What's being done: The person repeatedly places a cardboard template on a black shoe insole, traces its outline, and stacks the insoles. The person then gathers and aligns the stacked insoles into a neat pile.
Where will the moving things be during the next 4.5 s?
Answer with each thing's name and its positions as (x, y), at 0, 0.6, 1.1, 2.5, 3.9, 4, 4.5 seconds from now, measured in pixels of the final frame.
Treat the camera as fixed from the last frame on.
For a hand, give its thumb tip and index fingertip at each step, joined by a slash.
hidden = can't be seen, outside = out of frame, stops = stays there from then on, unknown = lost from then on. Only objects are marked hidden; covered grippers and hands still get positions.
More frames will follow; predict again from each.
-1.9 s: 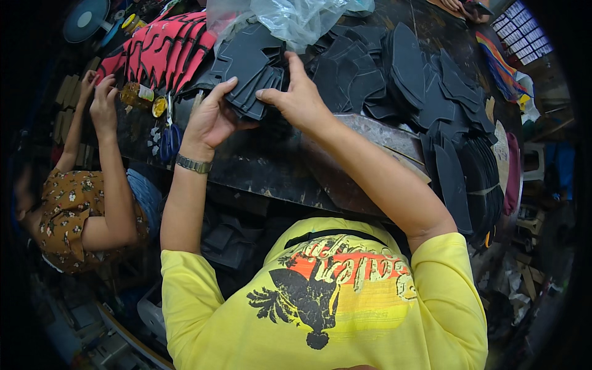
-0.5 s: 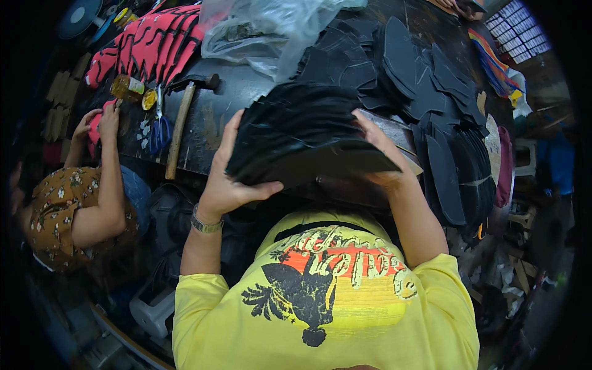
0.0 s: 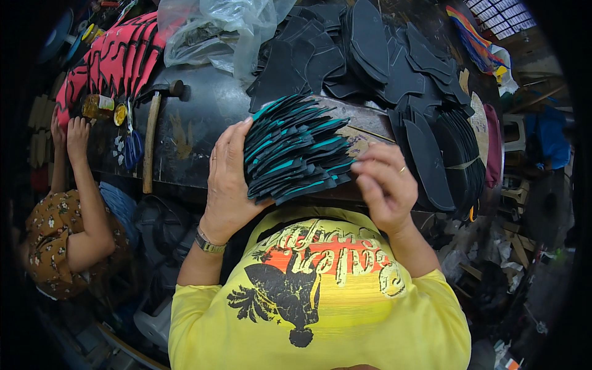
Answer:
thick stack of black and teal shoe pieces: (294, 151) (292, 137) (292, 141) (290, 145) (290, 149) (290, 146) (290, 142)
left hand: (281, 188)/(248, 117) (284, 189)/(232, 98) (277, 188)/(229, 101) (280, 195)/(236, 104) (281, 199)/(239, 112) (283, 196)/(239, 109) (280, 195)/(236, 103)
right hand: (355, 181)/(357, 165) (343, 193)/(336, 180) (337, 196)/(349, 149) (333, 194)/(334, 173) (336, 191)/(340, 177) (336, 189)/(340, 174) (322, 185)/(329, 134)

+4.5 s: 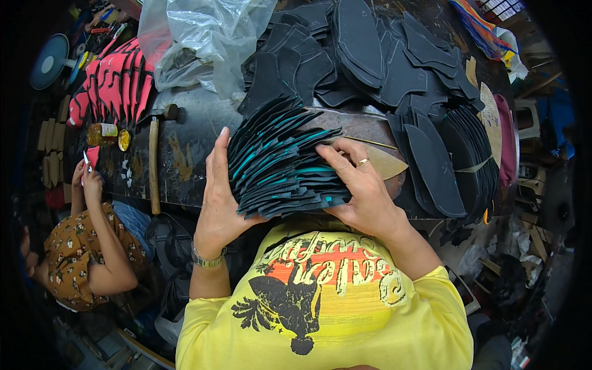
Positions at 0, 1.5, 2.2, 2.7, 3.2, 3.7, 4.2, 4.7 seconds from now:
left hand: (280, 212)/(224, 127) (279, 215)/(225, 129) (281, 214)/(231, 129) (282, 214)/(230, 131) (280, 213)/(235, 133) stops
right hand: (321, 200)/(322, 148) (317, 200)/(335, 136) (321, 199)/(326, 128) (317, 193)/(317, 144) (323, 199)/(318, 152) (312, 192)/(303, 118) (305, 152)/(298, 115) (306, 155)/(305, 133)

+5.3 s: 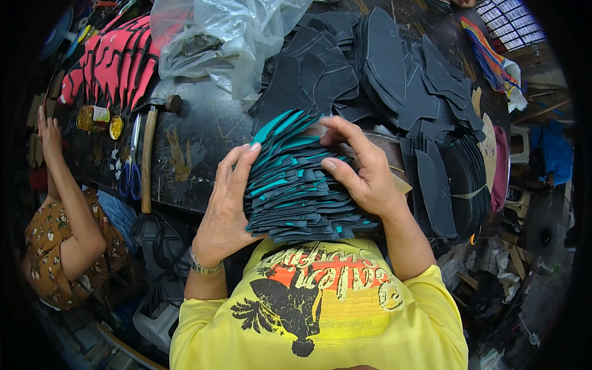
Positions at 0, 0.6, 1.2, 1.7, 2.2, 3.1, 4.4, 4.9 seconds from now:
thick stack of black and teal shoe pieces: (299, 180) (299, 181) (300, 183) (301, 182) (301, 182) (198, 122) (203, 128) (205, 110)
left hand: (284, 225)/(257, 142) (287, 228)/(254, 142) (286, 225)/(265, 152) (284, 220)/(266, 152) (280, 215)/(265, 149) (180, 141)/(200, 130) (178, 155)/(175, 125) (161, 132)/(162, 110)
right hand: (322, 166)/(323, 127) (322, 162)/(320, 134) (315, 167)/(308, 126) (312, 164)/(310, 131) (313, 158)/(308, 133) (296, 154)/(288, 121) (229, 124)/(260, 81) (256, 151)/(260, 115)

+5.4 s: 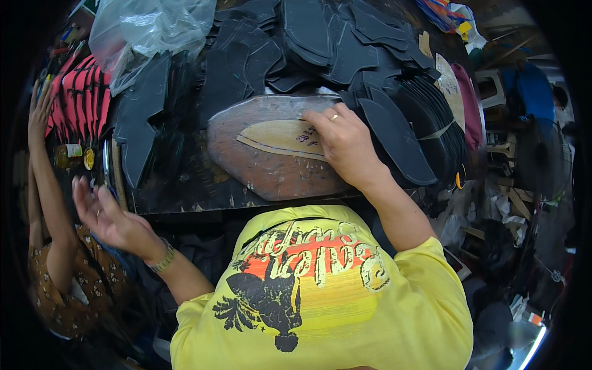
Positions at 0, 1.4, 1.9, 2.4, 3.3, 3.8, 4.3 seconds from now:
small stack of black leaf-shaped insoles: (393, 136) (391, 129) (379, 126) (373, 120) (374, 115) (403, 112) (283, 141)
left hand: (101, 186)/(83, 173) (260, 159)/(264, 126) (392, 166)/(362, 127) (382, 166)/(363, 141) (383, 160)/(367, 140) (376, 160)/(365, 138) (287, 152)/(314, 122)
right hand: (321, 128)/(308, 114) (354, 168)/(369, 122) (375, 169)/(394, 122) (383, 154)/(394, 112) (380, 146)/(391, 108) (410, 133)/(420, 105) (314, 194)/(314, 119)

